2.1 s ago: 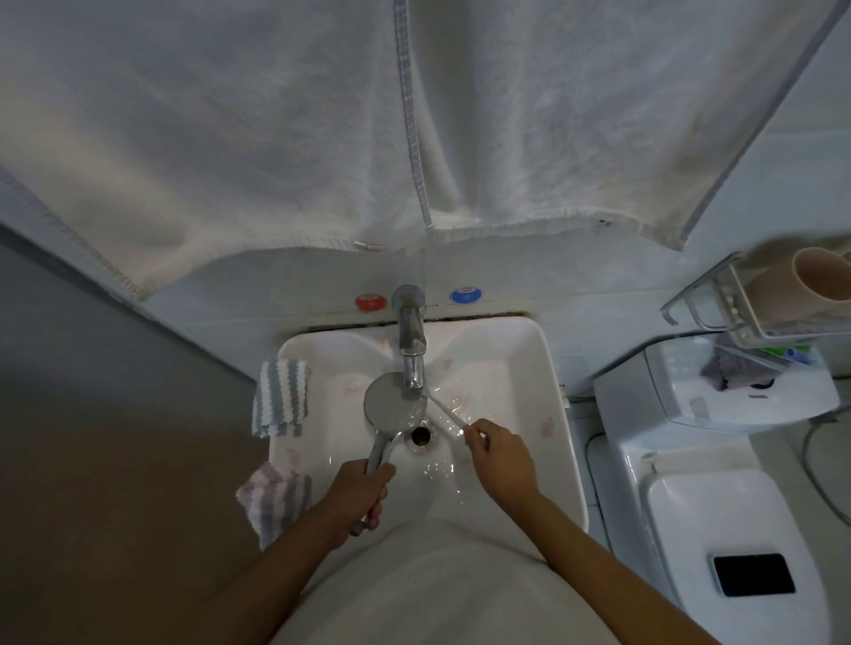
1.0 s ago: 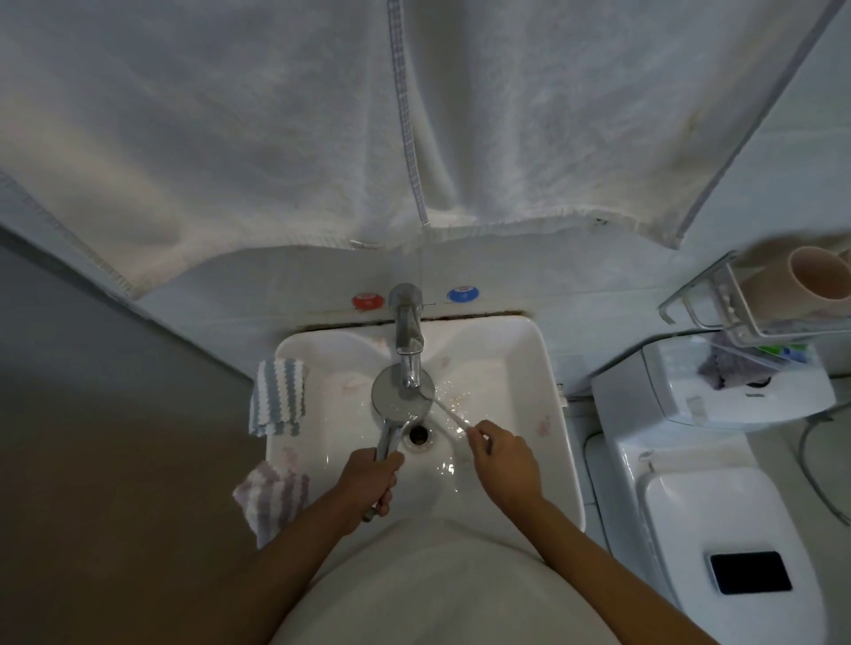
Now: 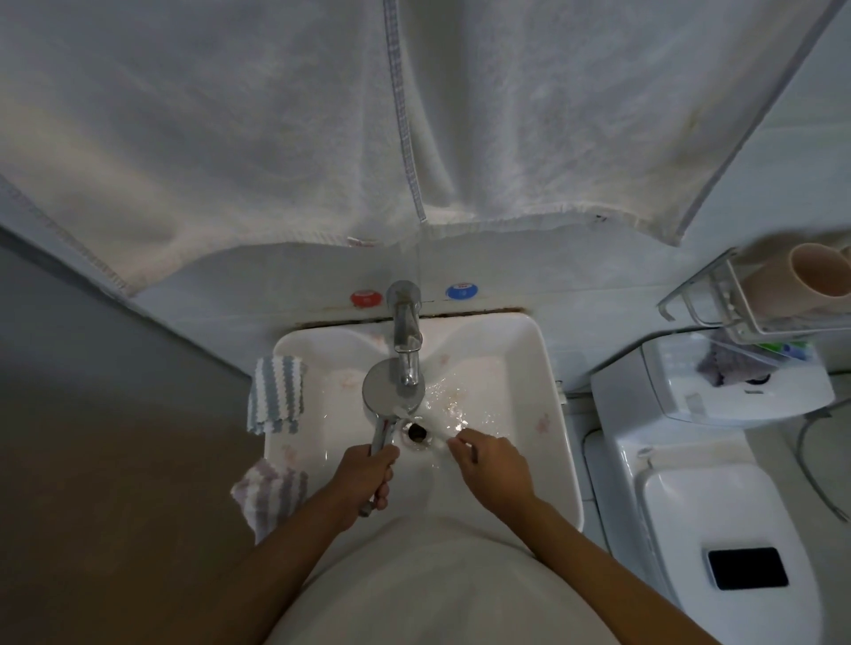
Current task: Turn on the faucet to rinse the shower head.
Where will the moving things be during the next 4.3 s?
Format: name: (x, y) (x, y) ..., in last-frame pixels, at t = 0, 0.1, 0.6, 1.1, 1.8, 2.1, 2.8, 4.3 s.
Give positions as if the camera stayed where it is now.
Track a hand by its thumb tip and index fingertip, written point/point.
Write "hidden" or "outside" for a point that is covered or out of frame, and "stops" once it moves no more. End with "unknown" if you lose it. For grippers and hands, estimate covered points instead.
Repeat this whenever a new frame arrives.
chrome handheld shower head: (388, 410) (389, 409) (387, 410) (392, 415) (397, 421) (401, 419) (403, 423) (401, 428)
white toothbrush: (435, 430) (449, 412) (436, 430) (438, 431) (449, 418) (450, 417) (435, 432) (463, 413)
left hand: (398, 452)/(389, 469) (398, 454)/(390, 468) (395, 454)/(387, 467) (397, 457)/(390, 474) (399, 462)/(392, 477) (402, 461)/(395, 477) (402, 466)/(393, 479) (402, 470)/(391, 488)
right hand: (457, 434)/(462, 453) (468, 423)/(470, 441) (455, 435)/(461, 454) (456, 436)/(462, 456) (464, 427)/(468, 445) (465, 426)/(469, 446) (452, 438)/(456, 458) (478, 423)/(481, 446)

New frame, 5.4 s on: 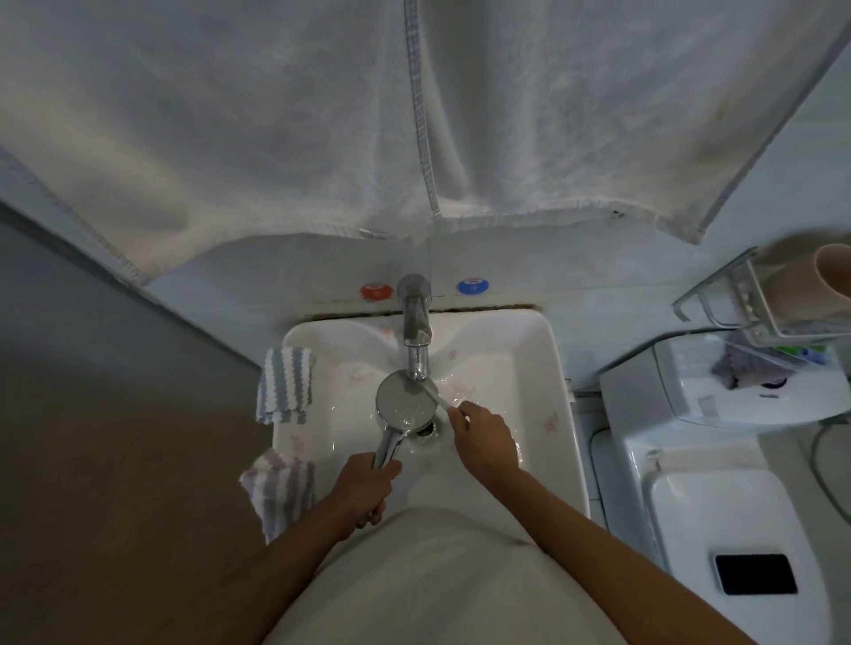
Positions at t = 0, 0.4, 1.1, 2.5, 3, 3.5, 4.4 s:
chrome handheld shower head: (398, 422) (404, 420) (393, 409) (395, 398) (412, 414) (410, 416) (399, 410)
white toothbrush: (448, 406) (445, 407) (444, 408) (433, 424) (440, 409) (435, 425) (440, 430)
left hand: (397, 463)/(389, 479) (403, 462)/(395, 476) (401, 451)/(394, 468) (404, 440)/(398, 456) (409, 453)/(402, 469) (407, 456)/(399, 472) (402, 452)/(396, 469)
right hand: (456, 406)/(460, 430) (452, 406)/(455, 428) (456, 413)/(462, 436) (448, 428)/(455, 446) (453, 412)/(459, 436) (445, 424)/(449, 442) (446, 431)/(456, 455)

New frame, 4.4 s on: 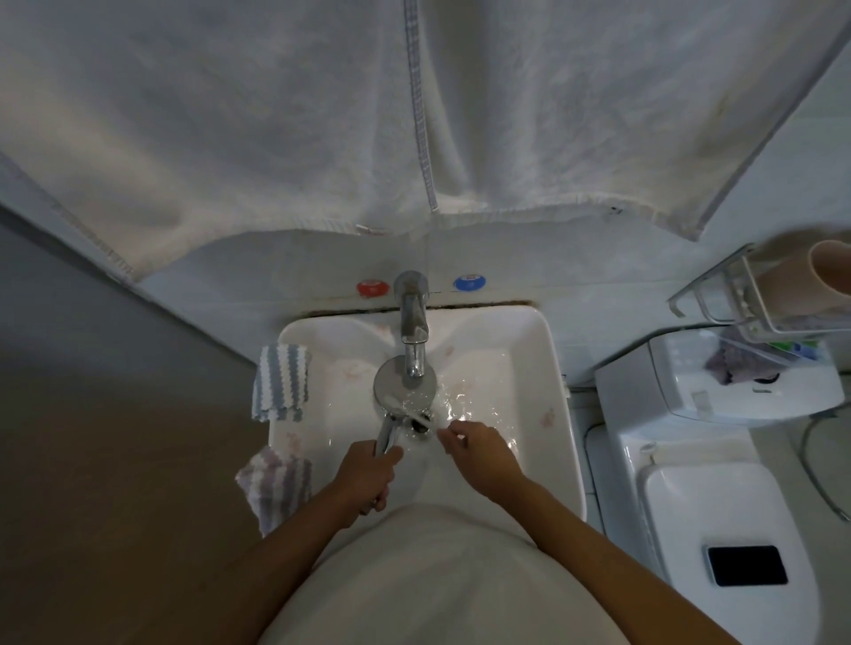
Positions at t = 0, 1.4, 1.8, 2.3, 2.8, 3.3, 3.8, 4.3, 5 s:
white toothbrush: (437, 427) (439, 428) (451, 412) (454, 418) (454, 411) (446, 424) (456, 407) (453, 406) (440, 425)
right hand: (443, 428)/(453, 452) (457, 430)/(472, 453) (471, 420)/(480, 448) (474, 421)/(482, 447) (472, 415)/(477, 437) (464, 428)/(477, 454) (472, 419)/(481, 445) (466, 414)/(474, 438) (451, 426)/(469, 451)

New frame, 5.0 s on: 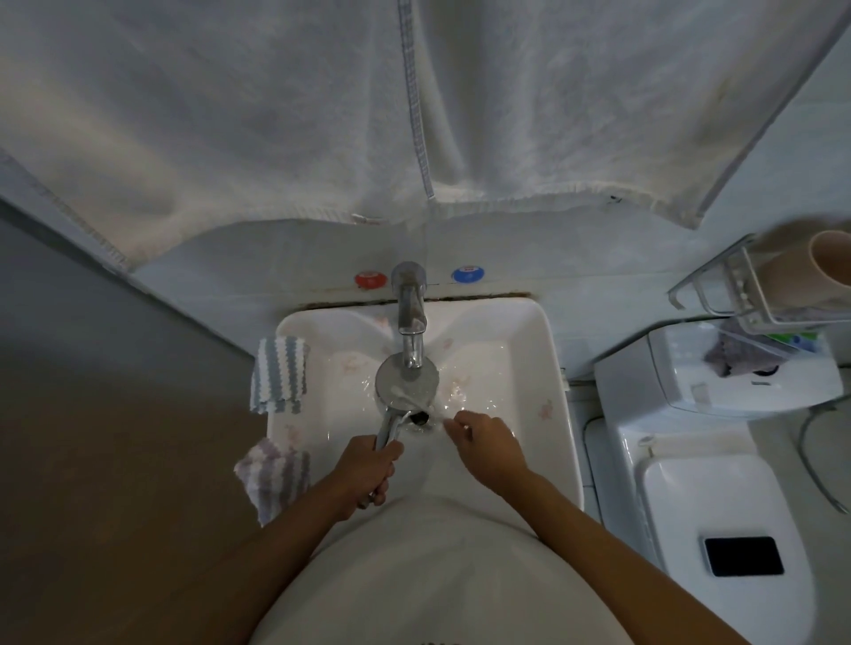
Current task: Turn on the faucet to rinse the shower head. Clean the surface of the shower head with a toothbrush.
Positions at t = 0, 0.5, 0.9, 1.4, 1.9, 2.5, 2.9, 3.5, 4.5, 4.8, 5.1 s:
chrome handheld shower head: (398, 404) (405, 408) (404, 409) (403, 410) (394, 414) (405, 408) (400, 399) (418, 408) (407, 429) (412, 419) (409, 414)
white toothbrush: (437, 416) (448, 397) (426, 411) (455, 407) (487, 423) (483, 414) stops
left hand: (401, 447)/(393, 459) (403, 451)/(395, 464) (402, 450)/(394, 463) (402, 450)/(392, 464) (390, 458)/(383, 471) (405, 450)/(398, 463) (403, 419)/(402, 441) (402, 359)/(397, 377) (399, 369)/(400, 386) (420, 366)/(407, 377) (400, 361)/(393, 373)
right hand: (449, 418)/(466, 442) (457, 405)/(466, 430) (441, 416)/(454, 439) (469, 416)/(477, 442) (504, 446)/(500, 445) (458, 386)/(447, 406) (396, 379)/(408, 366) (419, 358)/(427, 370) (410, 368)/(418, 373) (430, 357)/(423, 371) (412, 359)/(419, 367)

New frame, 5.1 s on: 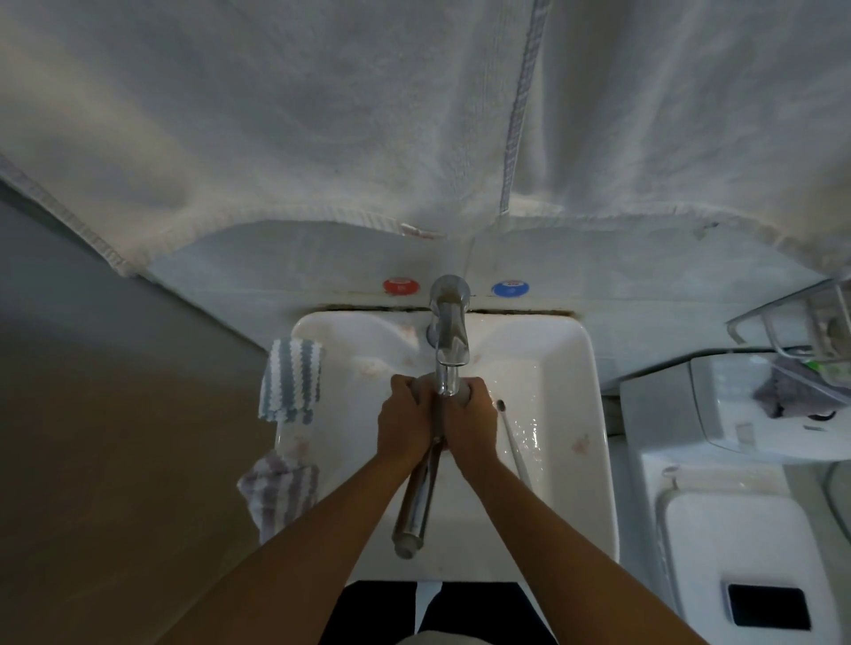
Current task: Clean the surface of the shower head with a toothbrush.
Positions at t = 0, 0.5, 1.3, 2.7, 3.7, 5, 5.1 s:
chrome handheld shower head: (433, 440) (432, 447) (451, 443) (436, 447) (438, 426) (445, 433) (445, 432)
left hand: (427, 379)/(418, 391) (411, 371)/(411, 390) (441, 380)/(433, 388) (426, 377)/(414, 385) (423, 378)/(416, 371) (402, 370)/(413, 389) (401, 369)/(412, 388)
right hand: (443, 381)/(447, 387) (442, 383)/(445, 390) (465, 372)/(459, 388) (443, 390)/(443, 398) (454, 378)/(445, 372) (467, 360)/(443, 390) (467, 369)/(441, 409)

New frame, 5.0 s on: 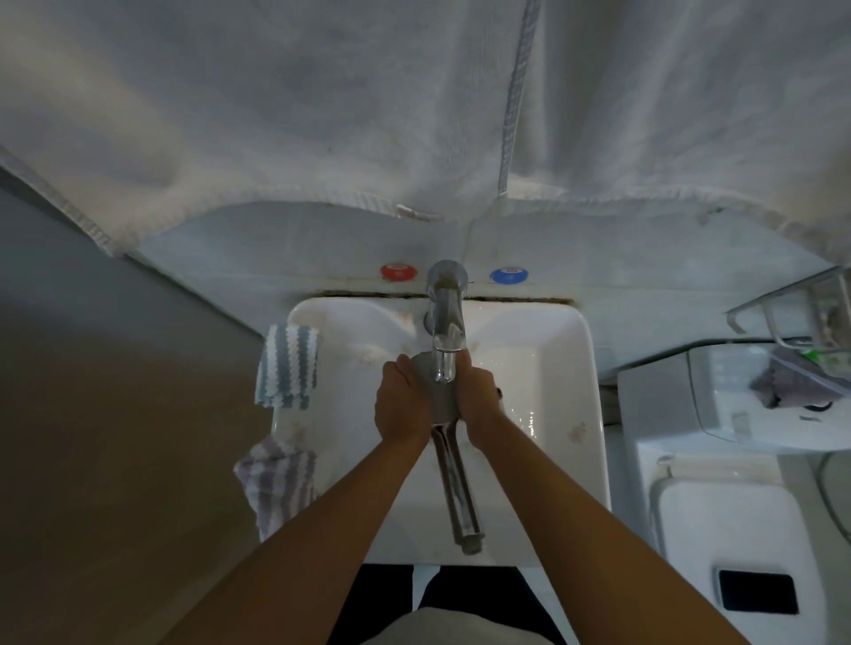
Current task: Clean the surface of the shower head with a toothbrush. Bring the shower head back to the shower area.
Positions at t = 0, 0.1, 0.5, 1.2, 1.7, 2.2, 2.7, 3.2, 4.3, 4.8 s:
chrome handheld shower head: (441, 420) (441, 419) (454, 413) (480, 416) (529, 405) (584, 389) (565, 378) (569, 390) outside outside
left hand: (399, 357)/(410, 376) (398, 356)/(408, 374) (372, 344)/(384, 364) (436, 352)/(431, 389) (396, 456)/(409, 490) (380, 470)/(394, 503) (375, 476)/(390, 507) (413, 451)/(423, 470) outside outside
right hand: (464, 348)/(439, 377) (464, 357)/(438, 396) (441, 418)/(445, 439) (470, 438)/(475, 452) (526, 421)/(521, 439) (540, 394)/(542, 409) (536, 384)/(532, 399) (545, 407)/(551, 422) outside outside

